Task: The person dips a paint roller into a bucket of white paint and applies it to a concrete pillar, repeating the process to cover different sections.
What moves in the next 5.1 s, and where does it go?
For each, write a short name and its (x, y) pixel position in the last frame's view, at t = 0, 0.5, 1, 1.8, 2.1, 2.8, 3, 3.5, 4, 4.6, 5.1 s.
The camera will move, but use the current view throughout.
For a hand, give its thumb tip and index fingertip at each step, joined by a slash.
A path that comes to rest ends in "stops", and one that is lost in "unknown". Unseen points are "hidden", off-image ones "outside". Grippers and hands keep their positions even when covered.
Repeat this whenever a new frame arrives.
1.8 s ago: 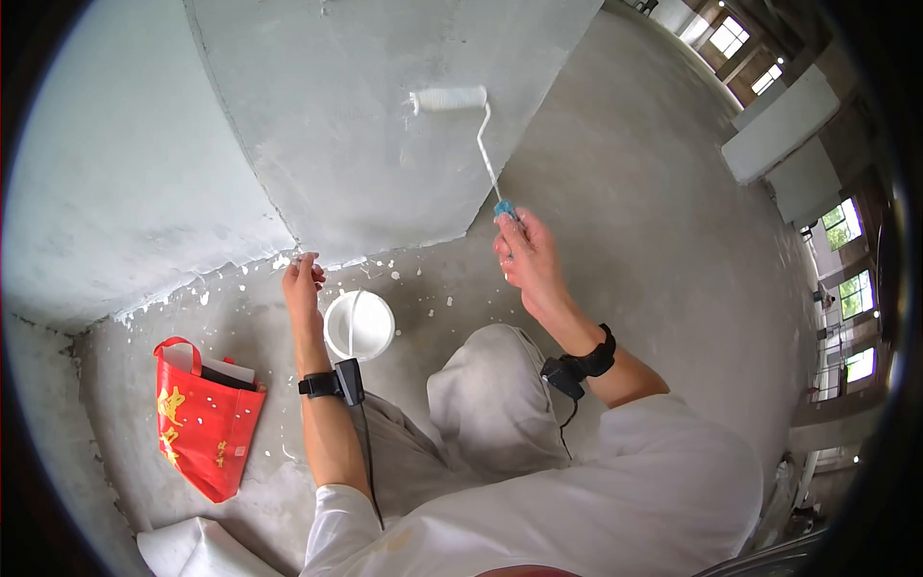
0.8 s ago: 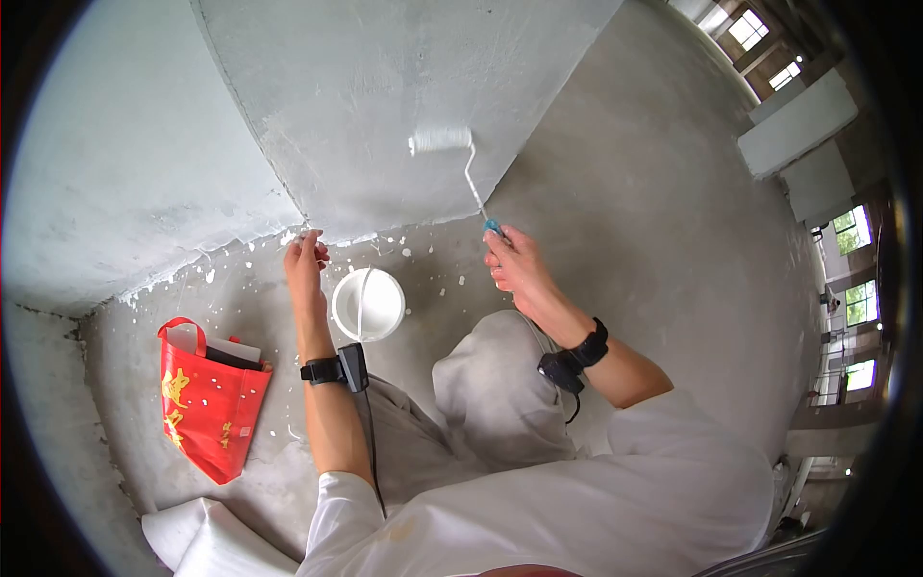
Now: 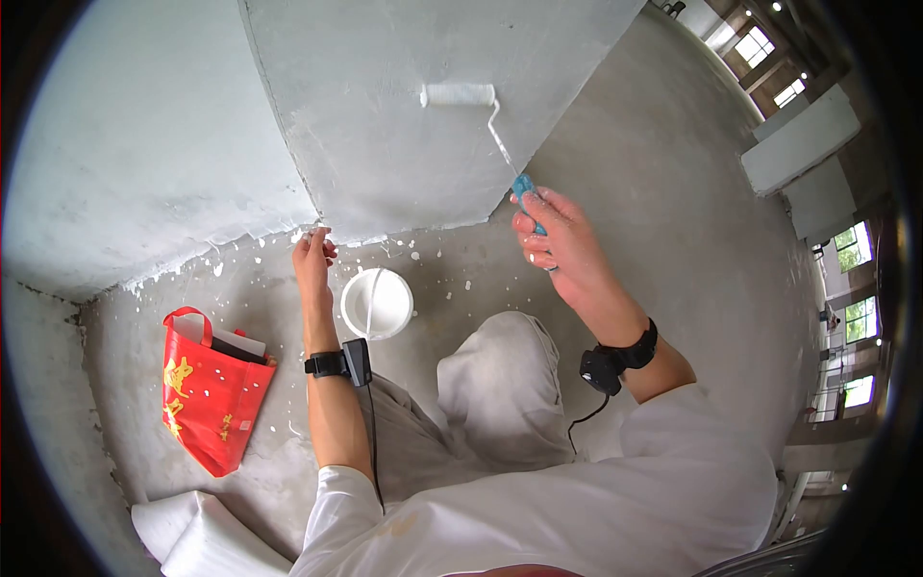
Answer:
small paint roller with blue handle: (492, 128) (496, 66) (430, 189) (439, 167) (460, 137) (398, 196) (399, 209) (495, 256) (505, 261) (554, 234) (813, 122)
white paint bucket: (376, 304) (376, 304) (376, 304) (376, 304) (376, 304) (376, 304) (376, 304) (376, 304) (376, 304) (380, 302) (566, 196)
left hand: (322, 230)/(330, 233) (315, 231)/(325, 233) (314, 226)/(328, 233) (311, 225)/(327, 218) (298, 228)/(312, 212) (318, 233)/(320, 232) (334, 236)/(335, 236) (342, 244)/(340, 242) (352, 262)/(348, 250) (381, 277)/(379, 285) outside/(609, 54)
right hand: (527, 199)/(521, 207) (519, 169)/(512, 177) (455, 231)/(453, 240) (486, 195)/(478, 209) (524, 182)/(512, 194) (445, 208)/(437, 219) (437, 225)/(435, 236) (517, 273)/(515, 281) (526, 279)/(526, 286) (571, 259)/(570, 269) (857, 209)/(863, 227)

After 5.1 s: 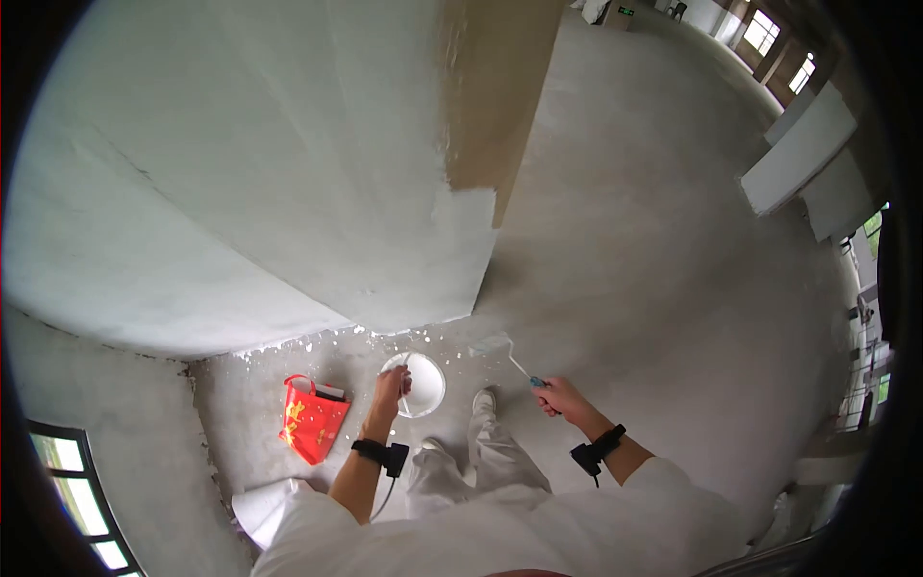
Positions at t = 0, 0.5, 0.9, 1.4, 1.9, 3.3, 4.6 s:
small paint roller with blue handle: (511, 356) (484, 359) (458, 365) (443, 378) (439, 378) (457, 377) (464, 287)
white paint bucket: (415, 385) (430, 370) (434, 365) (407, 384) (390, 380) (394, 381) (356, 398)
left hand: (403, 366)/(409, 373) (403, 343)/(415, 354) (406, 331)/(420, 344) (374, 345)/(390, 360) (344, 337)/(366, 352) (350, 330)/(371, 350) (301, 368)/(320, 383)
right hand: (534, 389)/(540, 395) (543, 379)/(553, 376) (497, 379)/(505, 373) (504, 413)/(507, 401) (514, 409)/(513, 395) (521, 429)/(531, 421) (545, 374)/(546, 380)

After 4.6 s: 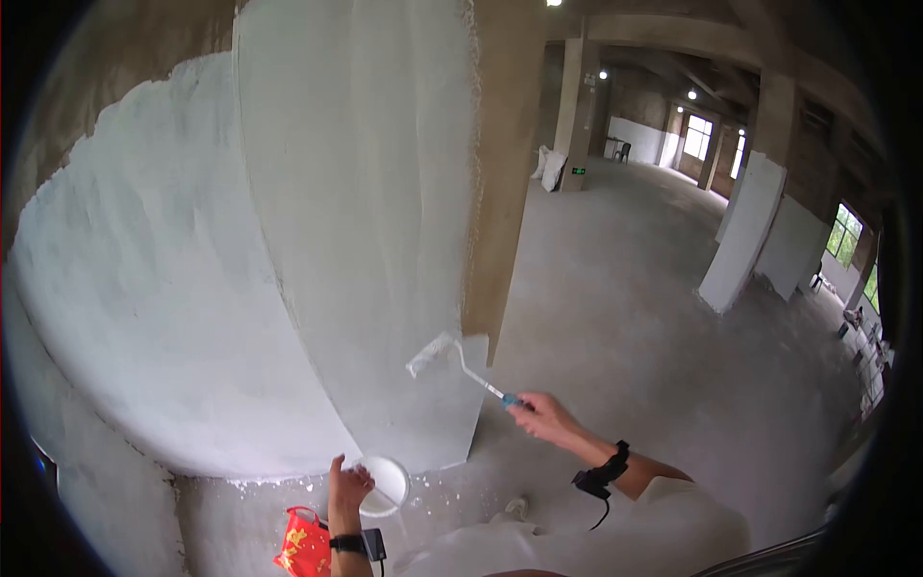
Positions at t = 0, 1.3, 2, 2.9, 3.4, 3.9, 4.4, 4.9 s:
small paint roller with blue handle: (464, 368) (521, 55) (521, 61) (511, 93) (507, 61) (500, 157) (520, 72) (495, 207)
white paint bucket: (379, 486) (334, 536) (338, 534) (345, 533) (346, 543) (345, 536) (346, 538) (343, 543)
left hand: (340, 456)/(355, 467) (293, 519)/(307, 526) (300, 516)/(312, 523) (306, 518)/(319, 524) (309, 527)/(318, 534) (310, 521)/(319, 528) (309, 523)/(319, 530) (308, 530)/(318, 536)
right hand: (512, 407)/(514, 415) (533, 87)/(524, 97) (535, 94)/(527, 112) (532, 154)/(530, 179) (510, 77)/(510, 101) (518, 223)/(517, 245) (528, 94)/(526, 118) (507, 268)/(507, 293)

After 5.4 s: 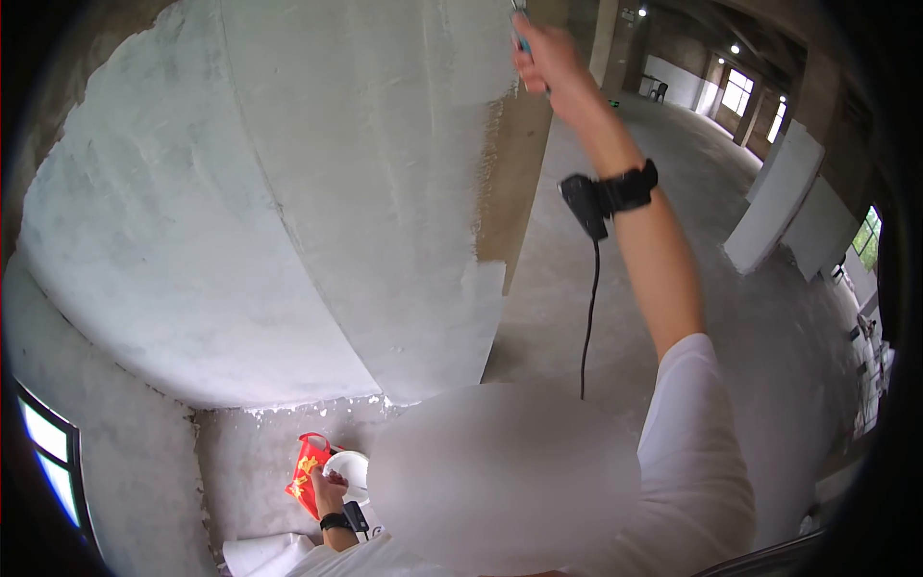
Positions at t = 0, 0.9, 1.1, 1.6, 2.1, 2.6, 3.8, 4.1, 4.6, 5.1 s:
small paint roller with blue handle: (519, 9) (481, 230) (479, 250) (428, 47) (405, 35) (454, 231) (466, 245) (474, 271) (489, 90) (495, 164)
right hand: (515, 18)/(517, 48) (493, 291)/(492, 311) (490, 308)/(491, 323) (455, 103)/(470, 138) (435, 109)/(448, 135) (462, 294)/(465, 314) (480, 298)/(487, 312) (489, 323)/(495, 336) (497, 148)/(496, 179) (503, 213)/(498, 240)

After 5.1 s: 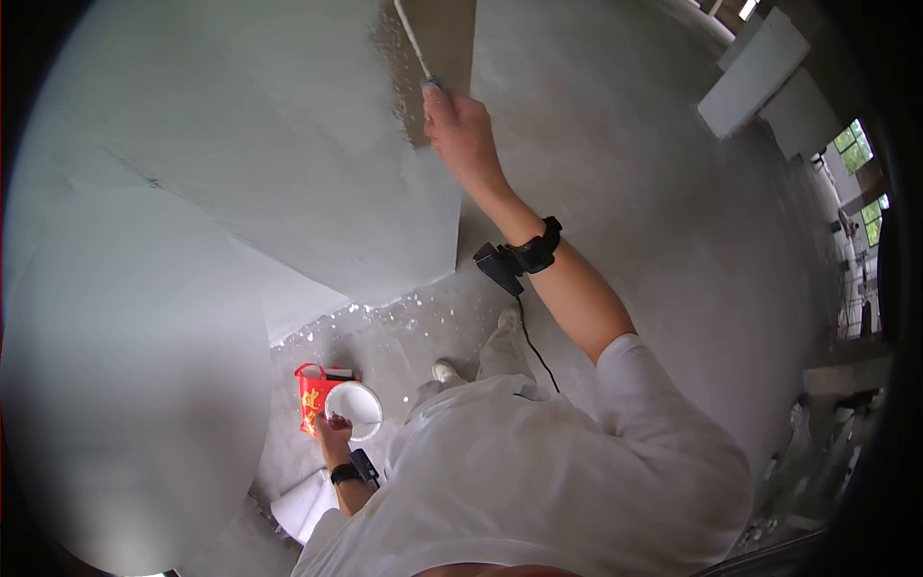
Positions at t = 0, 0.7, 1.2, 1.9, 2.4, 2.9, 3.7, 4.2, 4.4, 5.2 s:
small paint roller with blue handle: (407, 26) (450, 185) (444, 310) (428, 337) (436, 336) (435, 278) (492, 21) (486, 100) (486, 129) (466, 25)
white paint bucket: (352, 411) (377, 363) (394, 333) (406, 342) (386, 350) (379, 349) (348, 389) (356, 382) (356, 378) (352, 389)
left hand: (321, 412)/(329, 416) (351, 349)/(355, 356) (371, 309)/(378, 320) (377, 312)/(385, 325) (354, 315)/(365, 327) (339, 323)/(355, 333) (305, 377)/(320, 383) (311, 377)/(325, 385) (310, 374)/(325, 380) (309, 383)/(323, 389)
right hand: (431, 90)/(432, 126) (473, 235)/(480, 256) (491, 337)/(504, 335) (460, 348)/(468, 342) (496, 362)/(498, 350) (492, 323)/(498, 321) (531, 92)/(519, 115) (519, 160)/(516, 180) (517, 180)/(516, 199) (500, 94)/(497, 120)

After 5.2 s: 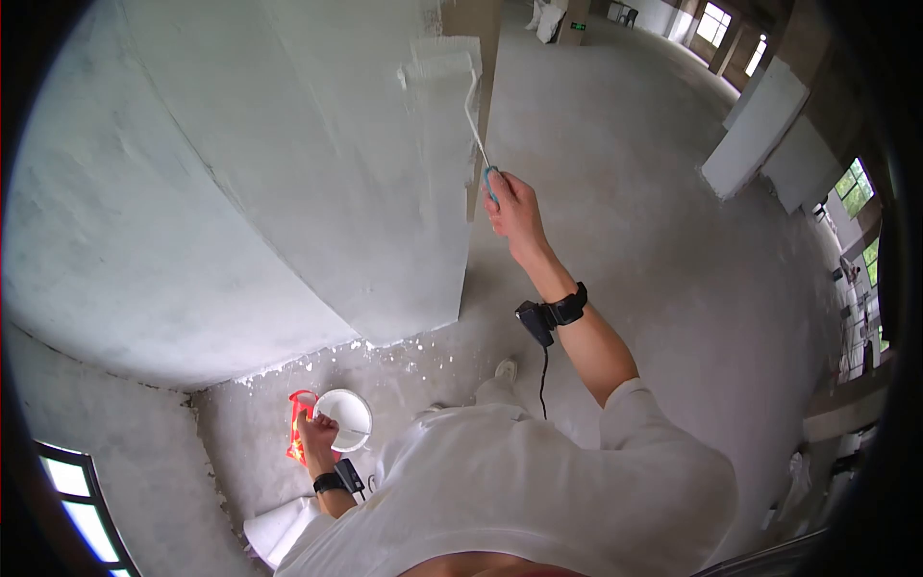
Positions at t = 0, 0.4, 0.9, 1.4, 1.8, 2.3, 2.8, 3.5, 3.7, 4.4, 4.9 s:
small paint roller with blue handle: (467, 108) (496, 1) (493, 102) (507, 72) outside (515, 43) outside (540, 17) outside outside hidden
right hand: (491, 173)/(488, 195) (514, 46)/(499, 71) (513, 165)/(507, 192) (528, 143)/(524, 171) (545, 16)/(534, 44) (536, 112)/(532, 140) outside/(556, 11) (568, 87)/(564, 116) (567, 70)/(564, 99) outside/(571, 13) outside

